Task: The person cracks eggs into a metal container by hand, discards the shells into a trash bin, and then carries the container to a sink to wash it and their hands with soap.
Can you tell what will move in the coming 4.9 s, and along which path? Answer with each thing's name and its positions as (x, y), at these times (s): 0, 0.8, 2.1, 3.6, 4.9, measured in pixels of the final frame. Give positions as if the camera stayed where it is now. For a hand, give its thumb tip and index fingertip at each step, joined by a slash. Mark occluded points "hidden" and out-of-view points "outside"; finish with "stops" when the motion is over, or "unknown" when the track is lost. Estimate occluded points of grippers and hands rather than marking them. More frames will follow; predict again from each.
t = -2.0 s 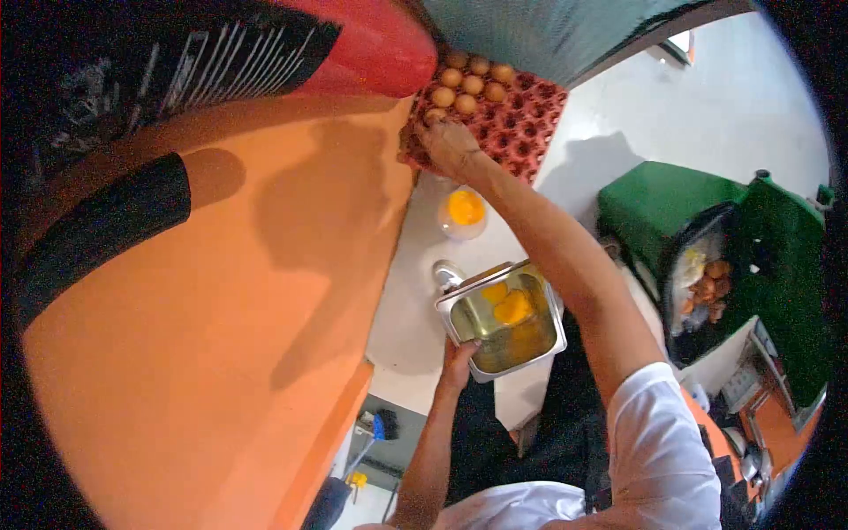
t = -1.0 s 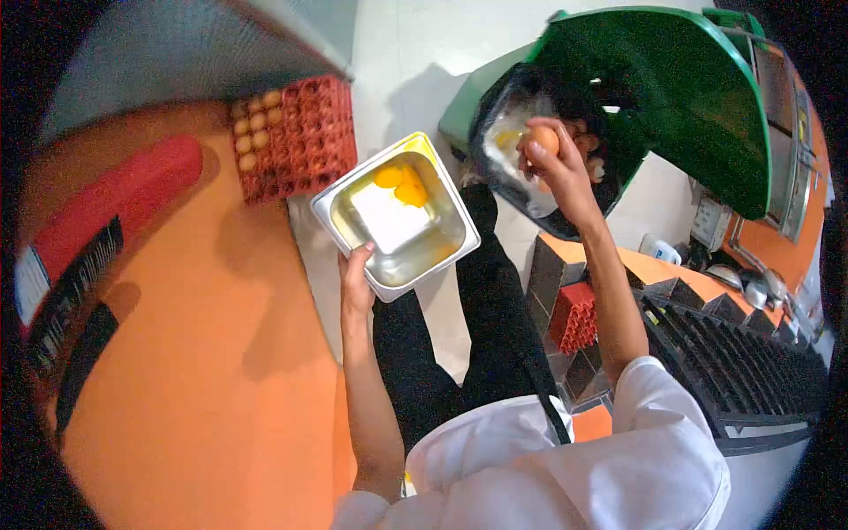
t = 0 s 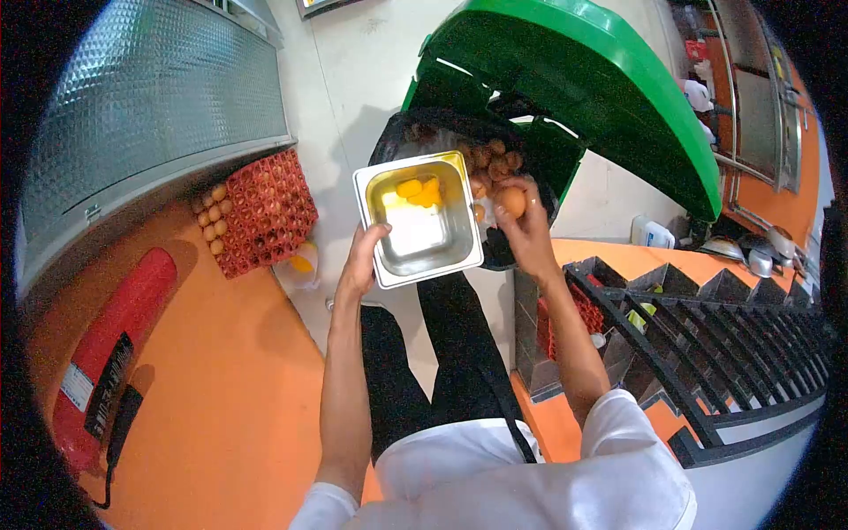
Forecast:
square metal container: (419, 219) (456, 218) (418, 251) (403, 231) (426, 217)
brown egg: (216, 246) (216, 246) (216, 246) (432, 165) (483, 208)
left hand: (385, 227)/(391, 217) (428, 225)/(411, 194) (402, 272)/(368, 230) (379, 245)/(362, 202) (392, 222)/(402, 211)
right hand: (493, 211)/(500, 189) (485, 210)/(493, 185) (399, 143)/(405, 110) (434, 161)/(442, 137) (487, 212)/(492, 188)

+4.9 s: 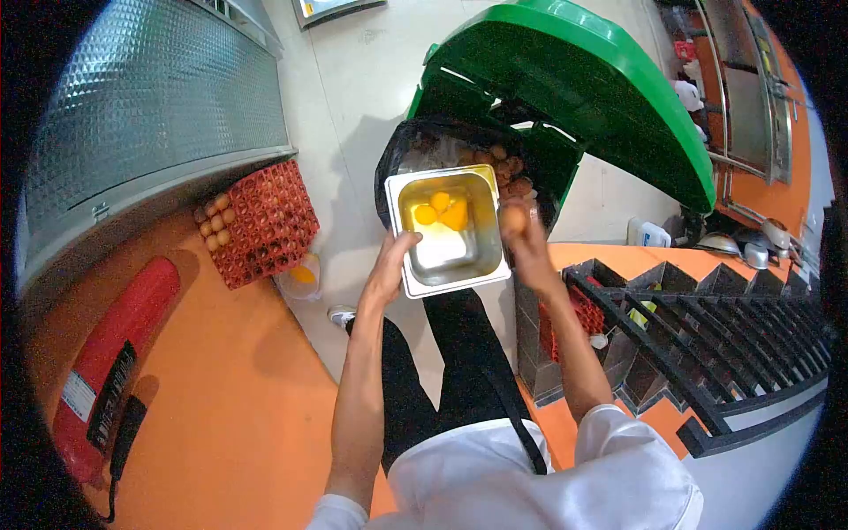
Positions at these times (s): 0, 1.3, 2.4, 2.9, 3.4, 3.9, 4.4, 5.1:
square metal container: (448, 229) (458, 238) hidden (437, 266) (455, 247) (455, 239) (457, 235) (475, 237)
brown egg: (513, 220) (521, 183) hidden hidden hidden hidden hidden hidden
brown egg: (212, 242) (212, 242) hidden (278, 232) (603, 218) (567, 225) (536, 225) (500, 231)
left hand: (416, 235)/(421, 223) (433, 258)/(410, 218) (382, 293)/(389, 255) (424, 268)/(395, 229) (430, 265)/(419, 229) (425, 250)/(421, 230) (429, 244)/(424, 222) (452, 254)/(419, 208)
right hand: (512, 223)/(516, 199) (523, 191)/(524, 167) (208, 255)/(204, 248) (261, 252)/(265, 230) (601, 215)/(605, 199) (556, 223)/(567, 209) (532, 236)/(533, 210) (487, 230)/(497, 213)

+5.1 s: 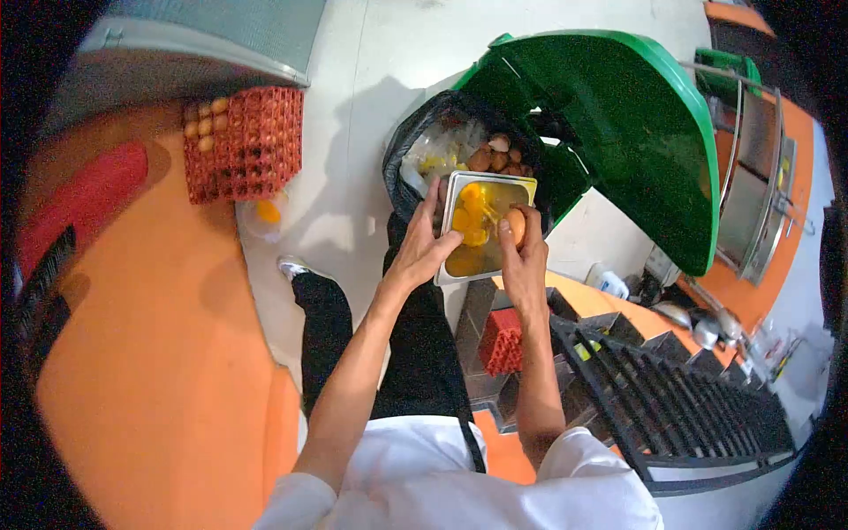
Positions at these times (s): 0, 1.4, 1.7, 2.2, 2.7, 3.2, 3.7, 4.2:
square metal container: (482, 225) (425, 247) (385, 245) (401, 240) (460, 232) (456, 225) (464, 222) (479, 230)
brown egg: (205, 143) (205, 143) (203, 144) (198, 146) (592, 198) (541, 246) (545, 240) (502, 227)
left hand: (454, 234)/(434, 177) (425, 264)/(395, 209) (401, 259)/(360, 213) (399, 253)/(369, 201) (426, 247)/(411, 192) (423, 234)/(418, 206) (438, 231)/(430, 193) (456, 241)/(434, 182)
right hand: (504, 220)/(515, 209) (251, 154)/(236, 138) (197, 158)/(188, 154) (185, 150)/(190, 140) (581, 198)/(597, 173) (529, 250)/(547, 235) (540, 249)/(550, 224) (495, 230)/(509, 211)

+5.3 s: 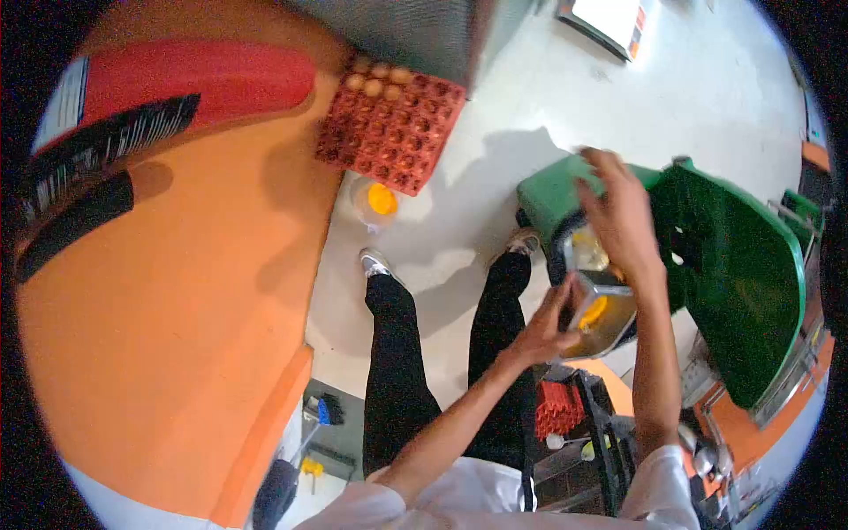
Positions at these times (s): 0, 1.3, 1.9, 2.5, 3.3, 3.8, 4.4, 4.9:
square metal container: (599, 315) (551, 298) (604, 318) (600, 305) (607, 312) (619, 324) stops
brown egg: (354, 82) (368, 96) (684, 332) (684, 368) (662, 351) (637, 341) (642, 342) (667, 362)
left hand: (579, 333)/(571, 270) (552, 313)/(536, 258) (582, 328)/(576, 275) (584, 307)/(582, 291) (595, 313)/(592, 280) (601, 326)/(600, 271) stops
right hand: (585, 183)/(586, 153) (376, 85)/(358, 89) (678, 331)/(687, 321) (682, 368)/(690, 357) (658, 359)/(668, 340) (636, 339)/(646, 330) (641, 336)/(646, 331) (666, 354)/(669, 348)

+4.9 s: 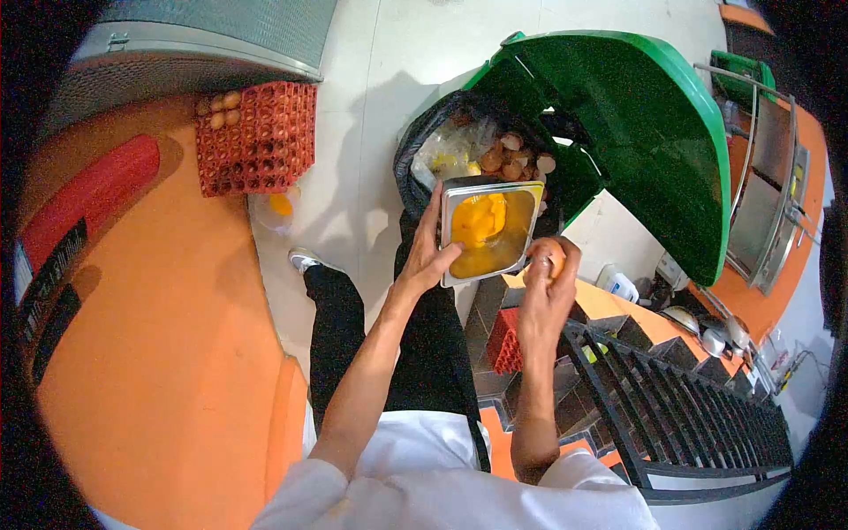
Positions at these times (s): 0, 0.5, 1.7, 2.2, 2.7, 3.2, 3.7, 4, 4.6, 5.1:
square metal container: (490, 231) (478, 228) hidden (449, 188) (454, 214) (465, 216) (477, 218) (482, 216) (481, 217) (471, 218)
brown egg: (550, 258) (554, 233) hidden hidden hidden hidden hidden hidden hidden hidden
brown egg: (217, 119) (217, 119) hidden (195, 154) (598, 219) (569, 230) (558, 230) (518, 229) (536, 240) (563, 202)
left hand: (459, 246)/(437, 184) (448, 247)/(425, 185) (383, 242)/(364, 197) (423, 235)/(408, 198) (427, 230)/(416, 185) (438, 226)/(434, 197) (452, 228)/(446, 189) (458, 227)/(445, 175) (452, 231)/(433, 178) (442, 235)/(426, 182)
right hand: (541, 250)/(550, 241) (556, 218)/(546, 214) (222, 128)/(211, 118) (186, 161)/(187, 151) (593, 214)/(604, 196) (562, 228)/(572, 214) (551, 232)/(562, 215) (510, 233)/(522, 214) (533, 238)/(541, 222) (556, 198)/(559, 182)

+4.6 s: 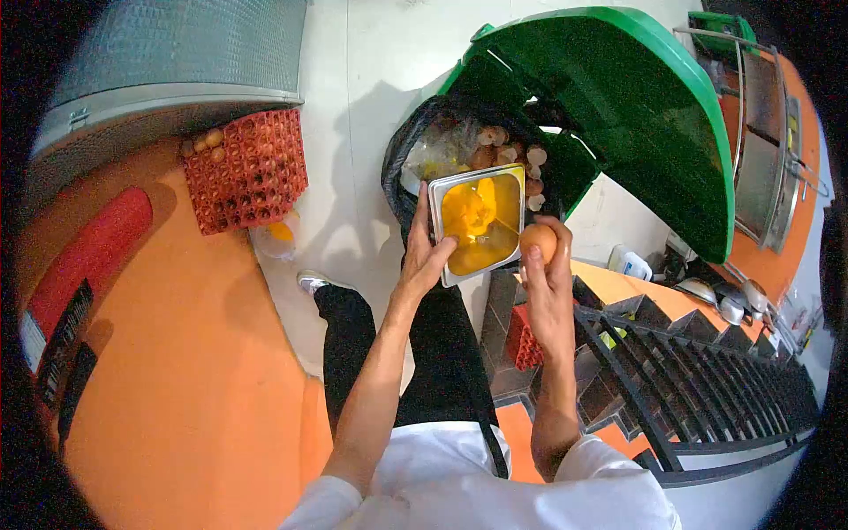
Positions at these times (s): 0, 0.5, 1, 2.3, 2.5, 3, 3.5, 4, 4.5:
square metal container: (478, 223) (469, 225) (382, 281) (282, 283) (283, 279) (278, 276) stops
brown egg: (537, 242) (560, 197) hidden hidden hidden hidden hidden hidden hidden
left hand: (450, 242)/(423, 189) (440, 246)/(417, 194) (360, 312)/(332, 262) (272, 295)/(270, 286) (272, 291)/(268, 283) (264, 283)/(272, 281) (261, 270)/(273, 278) (254, 259)/(271, 270) (262, 265)/(277, 271)
right hand: (532, 242)/(539, 223) (553, 194)/(554, 176) (507, 205)/(510, 187) (331, 258)/(331, 240) (339, 243)/(339, 222) (432, 205)/(439, 180) (459, 209)/(466, 183) (468, 212)/(481, 191) (483, 254)/(494, 225)

